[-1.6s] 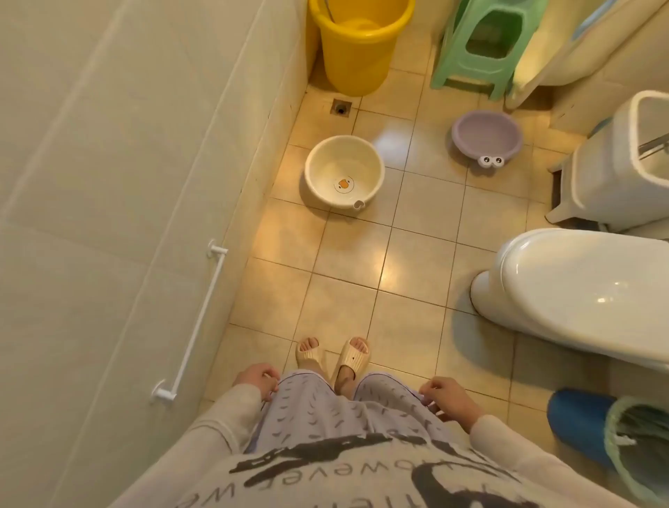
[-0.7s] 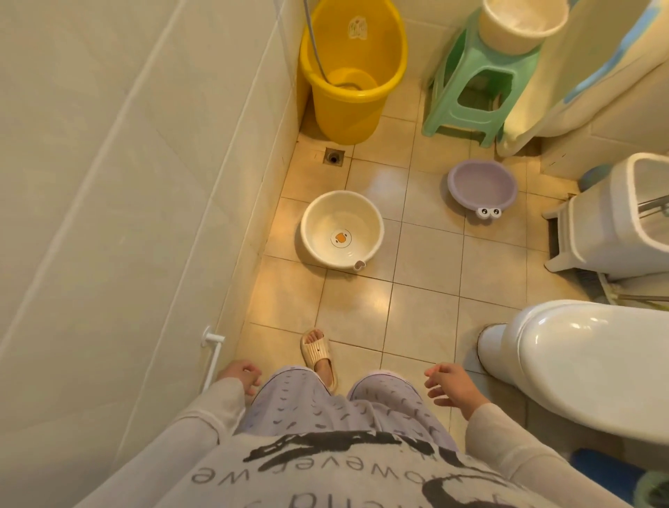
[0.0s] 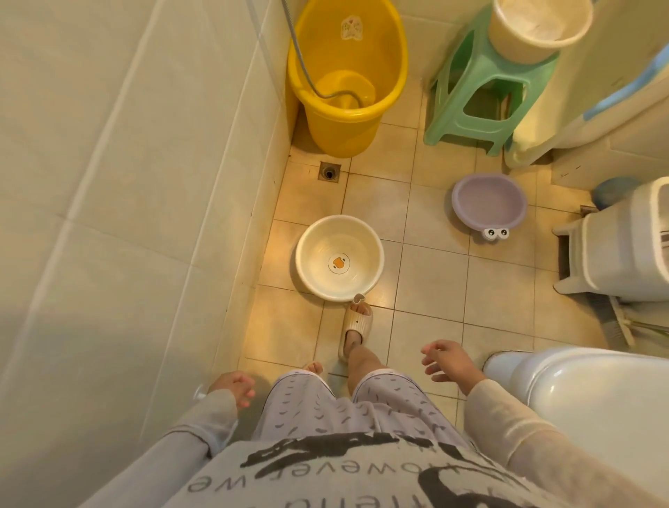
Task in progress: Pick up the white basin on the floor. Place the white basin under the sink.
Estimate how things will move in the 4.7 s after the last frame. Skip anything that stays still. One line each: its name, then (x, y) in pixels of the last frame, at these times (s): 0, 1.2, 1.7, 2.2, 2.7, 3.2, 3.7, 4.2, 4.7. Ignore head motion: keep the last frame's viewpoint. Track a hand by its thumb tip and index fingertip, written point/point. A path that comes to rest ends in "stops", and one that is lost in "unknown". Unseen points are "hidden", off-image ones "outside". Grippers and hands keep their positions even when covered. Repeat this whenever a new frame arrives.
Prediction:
white basin with duck print: (340, 258) (340, 258) (339, 255) (347, 256) (376, 253) (417, 295) (455, 490) outside outside
left hand: (247, 385)/(252, 390) (303, 276)/(308, 279) (302, 269)/(295, 267) (292, 264)/(288, 267) (294, 246)/(288, 247) (353, 231)/(358, 230) (453, 374)/(466, 385) outside outside
right hand: (428, 351)/(422, 355) (390, 273)/(387, 276) (380, 268)/(384, 265) (402, 265)/(406, 261) (449, 276)/(454, 269) (465, 367)/(478, 366) outside outside outside

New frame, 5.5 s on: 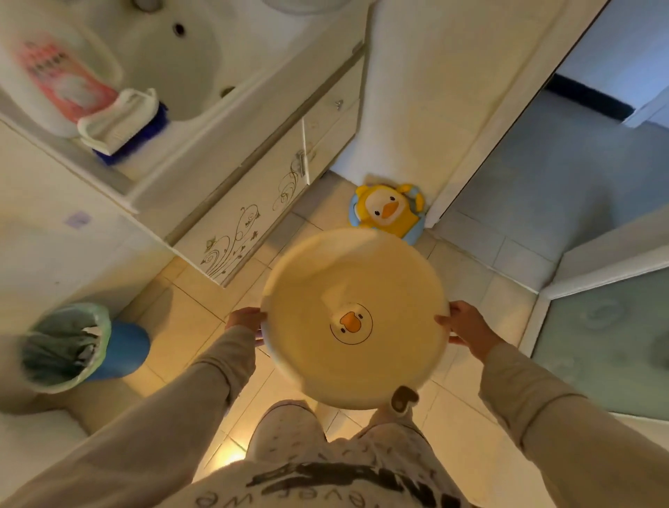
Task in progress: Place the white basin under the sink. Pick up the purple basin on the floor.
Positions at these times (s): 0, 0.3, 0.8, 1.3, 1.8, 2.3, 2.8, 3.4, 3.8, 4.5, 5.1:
white basin with duck print: (355, 318) (385, 268) (375, 239) (347, 240) (336, 262) (319, 273) (285, 242) stops
left hand: (267, 318)/(268, 312) (299, 304)/(296, 305) (310, 298)/(306, 301) (299, 306)/(292, 307) (309, 315)/(304, 317) (299, 314)/(292, 311) (266, 276)/(264, 268) (302, 313)/(306, 311) (367, 355)/(369, 349) (431, 390)/(425, 381) (500, 412)/(492, 407)
right hand: (435, 318)/(439, 307) (444, 249)/(444, 242) (421, 213)/(417, 210) (392, 217)/(388, 215) (374, 240)/(370, 238) (351, 256)/(349, 251) (311, 220)/(308, 212) (352, 258)/(351, 259) (428, 261)/(426, 266) (387, 223)/(391, 223) (336, 326)/(339, 333)

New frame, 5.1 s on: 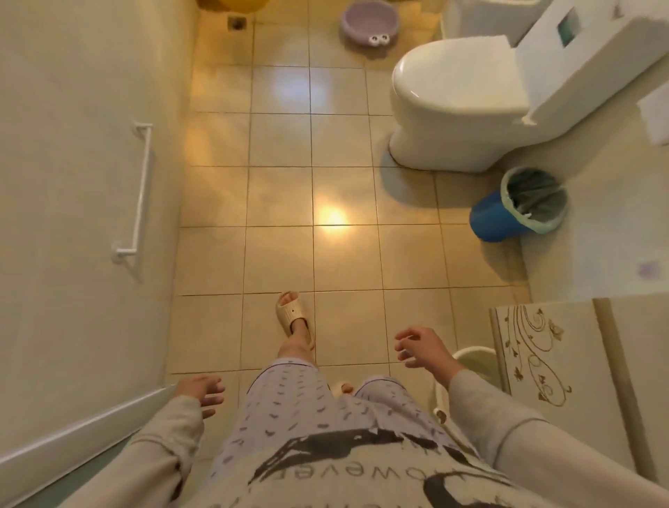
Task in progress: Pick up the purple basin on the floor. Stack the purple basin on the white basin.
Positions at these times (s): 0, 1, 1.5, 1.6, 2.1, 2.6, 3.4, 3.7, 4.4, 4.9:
left hand: (218, 380)/(223, 380) (253, 164)/(257, 172) (247, 103)/(250, 115) (247, 78)/(249, 93) outside outside outside outside (348, 15)/(341, 21) (342, 6)/(341, 12)
right hand: (405, 344)/(397, 340) (402, 149)/(395, 153) (390, 67)/(384, 70) (390, 59)/(383, 61) (384, 20)/(380, 22) outside outside outside (396, 31)/(399, 36) (394, 22)/(400, 29)

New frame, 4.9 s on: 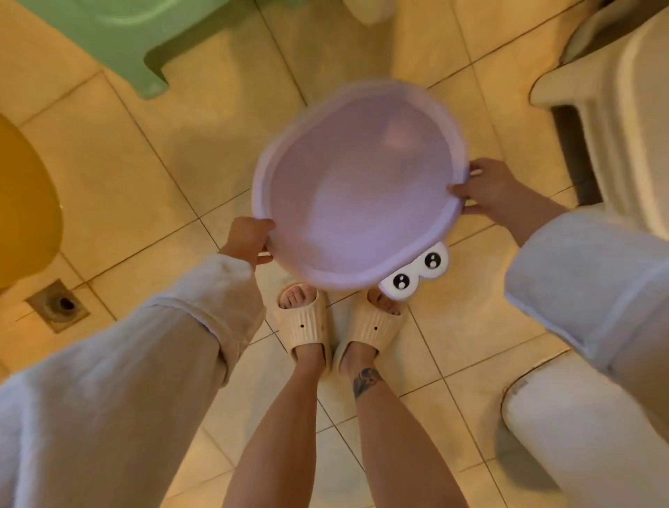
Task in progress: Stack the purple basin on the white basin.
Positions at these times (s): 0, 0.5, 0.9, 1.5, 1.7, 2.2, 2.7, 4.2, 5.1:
purple basin with cartoon eyes: (361, 184) (356, 490) hidden hidden hidden outside outside outside outside
right hand: (446, 189)/(460, 173) outside unknown

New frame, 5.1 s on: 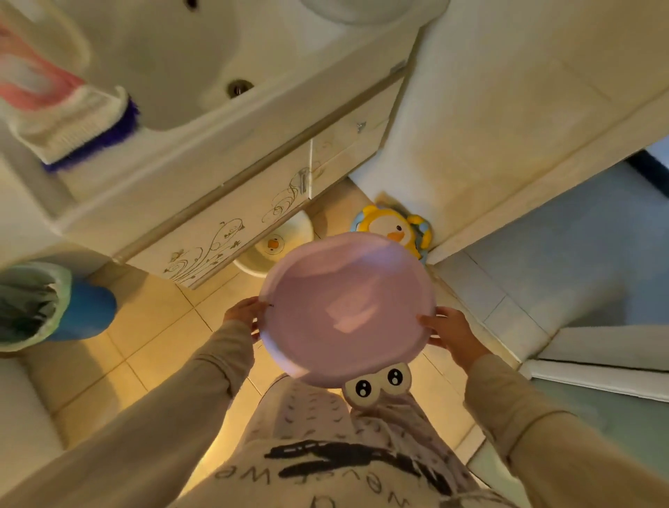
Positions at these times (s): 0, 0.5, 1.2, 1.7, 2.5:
purple basin with cartoon eyes: (347, 310) (344, 273) (330, 285) (284, 248) (271, 235)
left hand: (272, 309)/(267, 298) (279, 310)/(277, 308) (295, 319)/(295, 320) (265, 275)/(257, 275) (255, 265)/(237, 265)
right hand: (416, 317)/(424, 309) (400, 249)/(396, 248) (364, 260)/(364, 259) (313, 227)/(318, 226) (302, 227)/(311, 227)

